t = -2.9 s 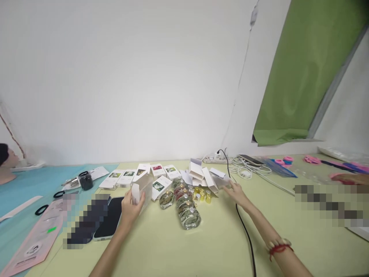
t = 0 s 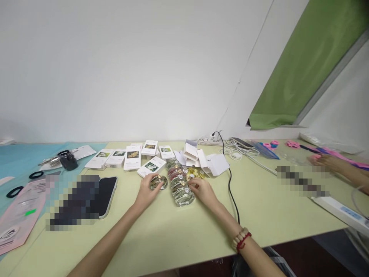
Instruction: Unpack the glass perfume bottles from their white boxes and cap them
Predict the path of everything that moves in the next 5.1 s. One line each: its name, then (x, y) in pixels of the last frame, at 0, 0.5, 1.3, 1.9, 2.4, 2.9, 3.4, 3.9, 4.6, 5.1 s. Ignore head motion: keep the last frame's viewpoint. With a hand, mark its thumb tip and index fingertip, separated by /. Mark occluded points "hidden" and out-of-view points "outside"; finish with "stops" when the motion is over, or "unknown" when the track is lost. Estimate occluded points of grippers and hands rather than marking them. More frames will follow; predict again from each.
gold perfume cap: hidden hidden hidden hidden hidden hidden (191, 173) (186, 159) (168, 170) (162, 178)
small gold spray nozzle: (190, 183) (158, 174) (160, 180) (162, 180) (161, 181) (161, 181) (161, 181) (161, 179) (161, 179) hidden
left hand: (161, 183)/(159, 176) (160, 184)/(160, 178) (162, 188)/(163, 180) (163, 188)/(164, 180) (163, 188)/(161, 179) (166, 191)/(161, 181) (161, 185)/(160, 173) (162, 182)/(164, 178) (163, 183)/(163, 179) (166, 186)/(163, 182)
right hand: (190, 186)/(187, 186) (162, 173)/(161, 172) (161, 180)/(159, 179) (161, 182)/(160, 179) (198, 167)/(196, 165) (198, 177)/(194, 171) (195, 179)/(195, 174) (183, 160)/(186, 155) (172, 168)/(165, 161) (165, 178)/(158, 171)

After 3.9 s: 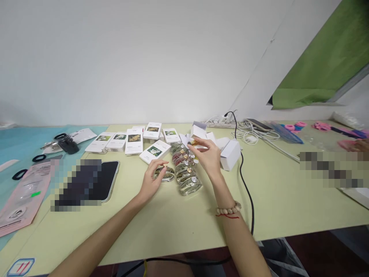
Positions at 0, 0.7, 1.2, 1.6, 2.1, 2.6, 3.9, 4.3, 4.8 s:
oval glass perfume bottle: (165, 175) (165, 175) (165, 174) (165, 173) (162, 176) (155, 191) (221, 164) stops
oval glass perfume bottle: (190, 186) (190, 186) (190, 186) (190, 186) (190, 186) (190, 186) (190, 188) (175, 193) (164, 181)
gold perfume cap: (194, 143) (173, 156) (166, 165) (166, 165) (163, 169) (156, 184) (226, 156) stops
left hand: (166, 169)/(168, 164) (167, 170)/(168, 166) (170, 173)/(167, 168) (172, 175)/(168, 168) (168, 185)/(162, 174) (146, 169)/(145, 166) (182, 195)/(176, 185) (176, 195)/(174, 191) (167, 182)/(161, 183)
right hand: (191, 145)/(195, 139) (177, 154)/(170, 146) (170, 166)/(162, 158) (167, 166)/(159, 161) (161, 180)/(157, 162) (155, 200)/(146, 178) (198, 194)/(197, 182) (210, 177)/(200, 171) (205, 166)/(201, 165)

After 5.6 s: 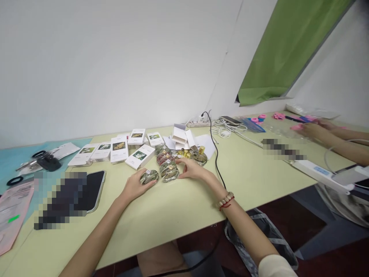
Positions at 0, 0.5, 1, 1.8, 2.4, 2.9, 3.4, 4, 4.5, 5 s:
small gold spray nozzle: hidden hidden (179, 162) (148, 165) (148, 168) (149, 169) (148, 167) (149, 168) (148, 169) (151, 171)
right hand: (179, 179)/(175, 162) (179, 170)/(175, 160) (181, 165)/(179, 165) (150, 164)/(149, 165) (149, 170)/(149, 170) (150, 176)/(144, 158) (150, 171)/(144, 154) (150, 172)/(145, 152) (151, 168)/(144, 154) (164, 147)/(161, 140)

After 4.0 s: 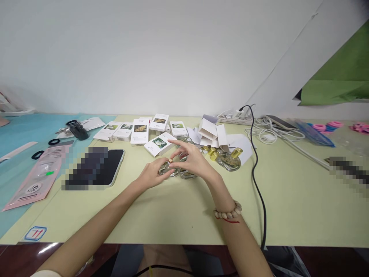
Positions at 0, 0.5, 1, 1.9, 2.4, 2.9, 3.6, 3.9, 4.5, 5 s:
gold perfume cap: hidden hidden hidden (204, 150) (204, 150) (207, 140) (171, 153) (170, 156) (169, 160) (169, 161)
left hand: (172, 171)/(171, 165) (172, 171)/(172, 163) (172, 171)/(169, 166) (167, 168)/(172, 155) (168, 170)/(176, 161) (169, 167)/(171, 154) (170, 164)/(170, 160) stops
right hand: (172, 165)/(169, 141) (173, 161)/(168, 143) (192, 140)/(190, 130) (209, 151)/(201, 147) (207, 151)/(200, 147) (206, 139)/(206, 134) (175, 152)/(172, 148) (174, 155)/(170, 151) (171, 161)/(172, 161) (172, 154)/(175, 163)

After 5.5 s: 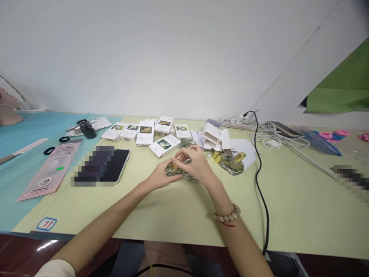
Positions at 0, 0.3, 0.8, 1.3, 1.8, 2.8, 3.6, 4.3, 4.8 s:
oval glass perfume bottle: (174, 170) (168, 171) (199, 197) (229, 167) (225, 164) (229, 170) stops
oval glass perfume bottle: (194, 174) (194, 174) (194, 174) (194, 174) (194, 174) (173, 173) stops
gold perfume cap: (175, 165) (189, 163) (210, 159) (228, 156) (218, 156) (234, 160) stops
left hand: (183, 177)/(180, 165) (170, 180)/(176, 170) (171, 165)/(173, 166) (170, 167)/(173, 169) (172, 168)/(174, 169) (176, 179)/(175, 170) (180, 177)/(175, 176) (180, 177)/(177, 174) (179, 178)/(176, 172)
right hand: (175, 160)/(178, 160) (163, 170)/(164, 170) (192, 195)/(194, 196) (226, 168)/(225, 164) (222, 161)/(219, 156) (210, 176)/(207, 165) (209, 175)/(205, 165) (207, 173)/(204, 166) (204, 174)/(198, 169)

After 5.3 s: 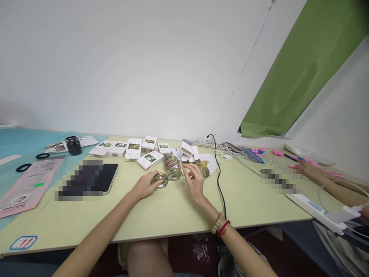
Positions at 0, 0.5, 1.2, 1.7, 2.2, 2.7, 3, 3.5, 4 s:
small gold spray nozzle: (182, 165) (160, 173) (161, 174) (161, 175) (161, 174) (160, 174) (161, 172) (165, 172) (161, 174)
right hand: (185, 170)/(182, 166) (162, 174)/(159, 171) (163, 176)/(162, 173) (163, 176)/(162, 174) (163, 175)/(163, 174) (162, 176)/(162, 173) (163, 177)/(161, 171) (167, 173)/(164, 170) (163, 175)/(162, 171)

